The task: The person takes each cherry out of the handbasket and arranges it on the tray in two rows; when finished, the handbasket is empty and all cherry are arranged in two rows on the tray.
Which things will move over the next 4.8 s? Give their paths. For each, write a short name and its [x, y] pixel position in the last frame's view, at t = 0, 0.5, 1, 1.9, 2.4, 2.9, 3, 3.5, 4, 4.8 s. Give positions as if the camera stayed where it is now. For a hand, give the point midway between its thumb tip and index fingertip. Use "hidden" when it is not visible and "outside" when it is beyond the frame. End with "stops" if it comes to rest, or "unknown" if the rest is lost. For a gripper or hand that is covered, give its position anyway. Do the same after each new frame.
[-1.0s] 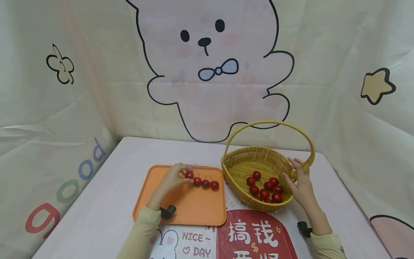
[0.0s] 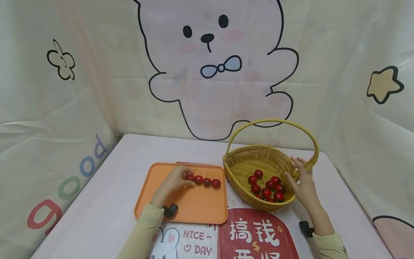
left hand: [197, 180] [197, 179] [202, 177] [236, 184] [250, 181] [256, 180] [256, 181] [258, 182] [258, 183] [263, 180]

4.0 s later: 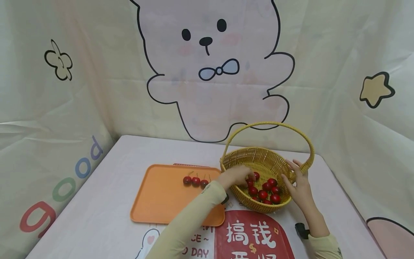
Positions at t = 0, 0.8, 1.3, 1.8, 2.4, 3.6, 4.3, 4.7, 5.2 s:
red cherry: [250, 182] [253, 178] [247, 175] [235, 175] [216, 172] [182, 174] [178, 179] stops
left hand: [255, 185] [260, 181] [255, 178] [243, 177] [221, 173] [188, 175] [185, 181] [185, 180] [186, 177]

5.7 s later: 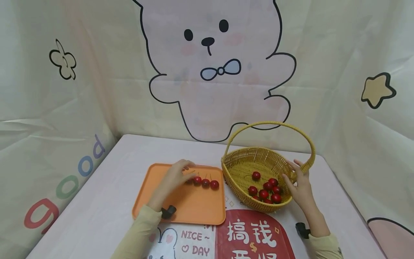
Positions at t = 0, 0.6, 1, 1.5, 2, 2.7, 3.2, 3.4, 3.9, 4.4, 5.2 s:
red cherry: [256, 176] [256, 176] [256, 176] [256, 176] [257, 176] [257, 176] [255, 174] [252, 174] [243, 175] [229, 173] [199, 169]
left hand: [198, 171] [235, 176] [251, 177] [260, 177] [263, 180] [264, 179] [262, 176] [259, 176] [250, 176] [235, 174] [204, 171]

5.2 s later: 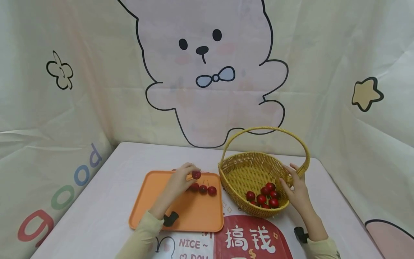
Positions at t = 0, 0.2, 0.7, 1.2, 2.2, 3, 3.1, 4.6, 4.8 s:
red cherry: [196, 174] [188, 175] [175, 175] [169, 180] [169, 183] stops
left hand: [201, 177] [193, 178] [179, 178] [173, 182] [173, 185] [176, 183] [177, 183] [225, 187] [235, 188]

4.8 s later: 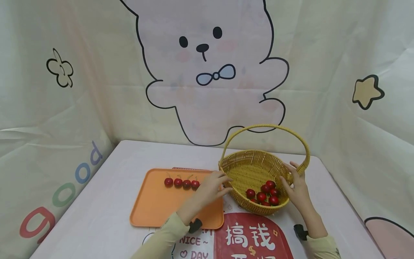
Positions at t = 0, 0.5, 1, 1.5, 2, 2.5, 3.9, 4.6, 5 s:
red cherry: [250, 194] [250, 194] [250, 194] [251, 193] [252, 188] [251, 182] [221, 176] [196, 176] [182, 177]
left hand: [236, 186] [253, 187] [258, 191] [258, 194] [258, 190] [259, 183] [227, 178] [201, 177] [187, 178]

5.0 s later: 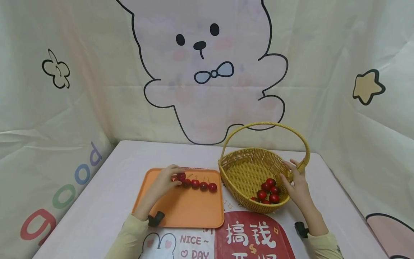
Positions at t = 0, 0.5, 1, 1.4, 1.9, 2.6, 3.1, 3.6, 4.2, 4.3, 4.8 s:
red cherry: [181, 176] [168, 174] [160, 176] [159, 179] stops
left hand: [186, 178] [172, 176] [163, 178] [162, 180] [163, 181] [168, 179] [177, 180] [184, 182] [206, 185] [213, 185] [249, 184]

